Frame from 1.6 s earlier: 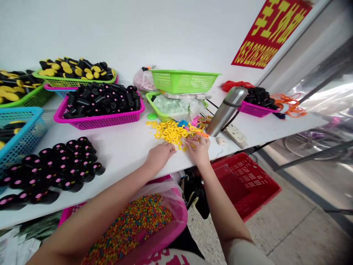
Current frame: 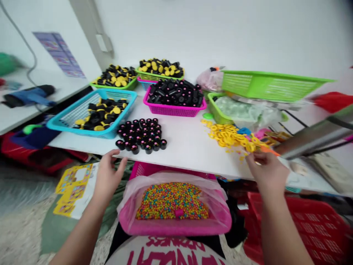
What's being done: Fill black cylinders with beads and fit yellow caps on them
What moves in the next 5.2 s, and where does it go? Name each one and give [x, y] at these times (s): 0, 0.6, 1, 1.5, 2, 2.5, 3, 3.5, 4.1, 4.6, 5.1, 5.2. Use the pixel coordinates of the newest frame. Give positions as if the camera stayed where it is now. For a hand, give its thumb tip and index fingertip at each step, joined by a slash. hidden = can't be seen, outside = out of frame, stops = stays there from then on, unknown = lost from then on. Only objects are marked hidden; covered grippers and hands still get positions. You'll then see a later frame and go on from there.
black cylinder: [135, 149] [134, 154] [166, 166] [173, 176] [183, 188] [192, 189] [199, 148] stops
black cylinder: [163, 144] [163, 144] [163, 144] [163, 144] [163, 144] [163, 144] [164, 143] [180, 156] [184, 176] [180, 187] [180, 201] [179, 201]
yellow cap: hidden [206, 162] [168, 164] [175, 171] [184, 179] [197, 191] [201, 145] stops
yellow cap: hidden hidden hidden hidden hidden hidden hidden hidden [199, 166] [180, 182] [179, 189] [179, 189]
left hand: [127, 159]/[121, 152] [138, 156]/[132, 153] [174, 171]/[167, 163] [170, 168]/[168, 163] [179, 170]/[181, 168] [192, 195]/[199, 183] [165, 145]/[167, 139] [183, 157]/[183, 154] [191, 186]/[190, 173] [178, 184]/[183, 183] [180, 182]/[180, 171] [180, 182]/[181, 170]
right hand: [248, 155]/[251, 156] [213, 171]/[213, 163] [188, 174]/[177, 167] [178, 185]/[176, 173] [188, 191]/[184, 179] [194, 192]/[183, 185] [202, 142]/[198, 146] [250, 156]/[247, 153] [218, 184]/[208, 171] [189, 203]/[184, 194] [186, 204]/[181, 193] [186, 205]/[181, 192]

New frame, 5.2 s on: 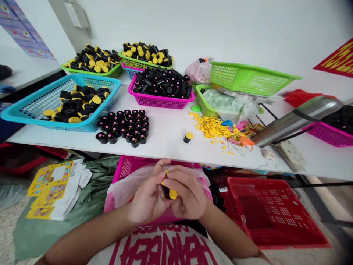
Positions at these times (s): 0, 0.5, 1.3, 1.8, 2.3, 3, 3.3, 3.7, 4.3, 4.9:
black cylinder: [166, 191] [164, 183] [165, 172] [179, 178] [177, 142] [181, 140] stops
black cylinder: [143, 138] [143, 138] [143, 138] [143, 138] [143, 138] [143, 138] [142, 137] [161, 147] [169, 140] [165, 154]
yellow cap: [165, 179] [162, 173] [166, 162] [182, 179] [179, 139] [183, 137] stops
yellow cap: hidden hidden hidden hidden hidden hidden [211, 135] [187, 149] [171, 136] [163, 147]
left hand: [166, 173]/[168, 161] [166, 161]/[167, 169] [163, 157]/[170, 151] [180, 183]/[189, 172] [182, 146]/[182, 137] [145, 140]/[136, 133] [145, 141]/[141, 136] [163, 152]/[162, 143] [170, 146]/[168, 136] [164, 140]/[166, 136]
right hand: [173, 194]/[167, 182] [170, 186]/[166, 168] [167, 184]/[171, 160] [182, 186]/[175, 170] [210, 129]/[210, 131] [219, 130]/[219, 127] [209, 139]/[208, 135] [191, 154]/[190, 149] [182, 147]/[173, 145] [171, 156]/[164, 144]

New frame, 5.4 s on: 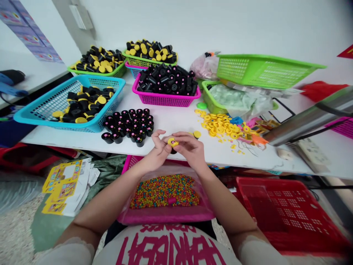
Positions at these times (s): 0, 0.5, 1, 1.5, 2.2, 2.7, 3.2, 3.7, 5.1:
black cylinder: [173, 148] [177, 141] [181, 142] stops
black cylinder: [140, 141] [140, 141] [140, 141] [137, 140] [173, 146] [175, 151] [173, 156] [173, 157] [175, 143]
yellow cap: [173, 142] [179, 137] stops
yellow cap: hidden hidden hidden hidden [177, 141] [176, 147] [172, 149] [173, 152] [177, 139]
left hand: [171, 144]/[169, 135] [179, 144]/[174, 132] [171, 140]/[167, 126] [144, 141]/[136, 135] [180, 153]/[174, 147] [174, 150]/[175, 150] [171, 142]/[172, 147] [168, 147]/[169, 145] [158, 133]/[154, 123]
right hand: [173, 146]/[174, 139] [179, 139]/[178, 131] [215, 129]/[217, 126] [221, 128]/[223, 127] [187, 147]/[179, 144] [185, 155]/[180, 151] [176, 158]/[172, 147] [177, 158]/[173, 151] [222, 129]/[223, 126]

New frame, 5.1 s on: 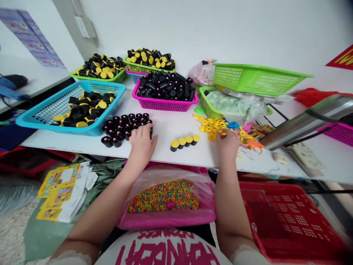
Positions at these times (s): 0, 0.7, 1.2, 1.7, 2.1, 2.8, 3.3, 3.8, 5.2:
black cylinder: hidden [151, 136] [167, 151] [161, 153] [164, 163] [167, 166] [169, 162] [169, 151] [174, 149]
black cylinder: [141, 138] [141, 138] [141, 138] [141, 138] [141, 138] [141, 138] [141, 138] [141, 138] [161, 151]
yellow cap: hidden [232, 136] [168, 147] [163, 146] [166, 156] [167, 157] [170, 159] [169, 148] [175, 145]
left hand: [157, 137]/[154, 127] [153, 139]/[147, 133] [173, 153]/[164, 142] [160, 146]/[158, 145] [162, 146]/[161, 146] [166, 149]/[165, 146] [176, 167]/[165, 158] [171, 157]/[159, 142] [163, 153]/[161, 149]
right hand: [219, 133]/[220, 130] [226, 130]/[224, 130] [181, 149]/[170, 140] [171, 156]/[163, 146] [169, 164]/[167, 150] [173, 167]/[169, 155] [174, 159]/[171, 138] [190, 137]/[188, 126] [192, 139]/[186, 136]

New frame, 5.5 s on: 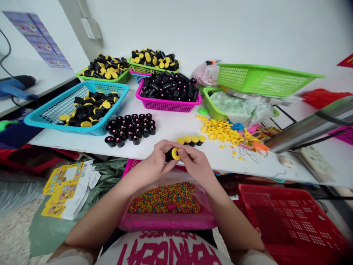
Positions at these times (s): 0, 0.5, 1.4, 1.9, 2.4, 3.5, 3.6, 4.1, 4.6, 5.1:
black cylinder: [170, 155] [171, 161] [173, 167] [174, 160] [169, 151] [172, 149] stops
black cylinder: [136, 140] [136, 140] [136, 140] [136, 140] [136, 140] [153, 141] [164, 147] [165, 154] [162, 161] [166, 166]
yellow cap: [175, 153] [172, 156] [173, 163] [175, 156] [170, 147] [172, 144] stops
yellow cap: hidden hidden hidden hidden hidden [183, 146] [175, 150] [171, 153] [165, 157] [165, 157]
left hand: [177, 163]/[173, 149] [170, 154]/[169, 145] [174, 175]/[175, 160] [172, 162]/[180, 155] [174, 155]/[168, 136] [157, 145]/[152, 142] [167, 152]/[160, 148] [171, 158]/[168, 152] [161, 149]/[164, 143] [166, 149]/[170, 157]
right hand: [178, 150]/[168, 147] [170, 168]/[171, 154] [183, 171]/[176, 146] [174, 161]/[171, 145] [213, 142]/[209, 140] [184, 149]/[178, 142] [177, 152]/[172, 141] [175, 153]/[171, 144] [167, 166]/[165, 151] [172, 172]/[164, 153]

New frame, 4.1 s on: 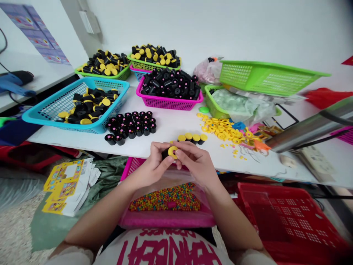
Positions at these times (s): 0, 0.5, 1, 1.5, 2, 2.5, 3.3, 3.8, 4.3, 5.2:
black cylinder: [167, 153] [164, 160] [167, 165] [171, 166] [178, 166] [165, 152] [168, 151] hidden hidden hidden
black cylinder: [110, 139] [110, 139] [110, 139] [110, 139] [110, 139] [110, 139] [107, 141] [160, 153] [172, 155] [177, 161]
yellow cap: [173, 152] [166, 156] [166, 156] [171, 158] [179, 162] [166, 148] [170, 147] hidden hidden hidden
yellow cap: hidden hidden hidden hidden hidden hidden [219, 134] [166, 149] [174, 151] [174, 155]
left hand: [172, 157]/[170, 150] [162, 148]/[165, 142] [167, 148]/[172, 156] [165, 161]/[169, 142] [176, 167]/[182, 174] [170, 155]/[164, 134] [117, 142]/[109, 135] [170, 162]/[159, 153] [167, 148]/[171, 150] [171, 146]/[176, 149]
right hand: [177, 152]/[173, 143] [168, 165]/[166, 150] [173, 171]/[166, 152] [174, 166]/[174, 154] [173, 170]/[170, 154] [219, 135]/[223, 132] [219, 130]/[223, 127] [176, 156]/[169, 153] [182, 159]/[176, 157] [178, 158]/[171, 155]

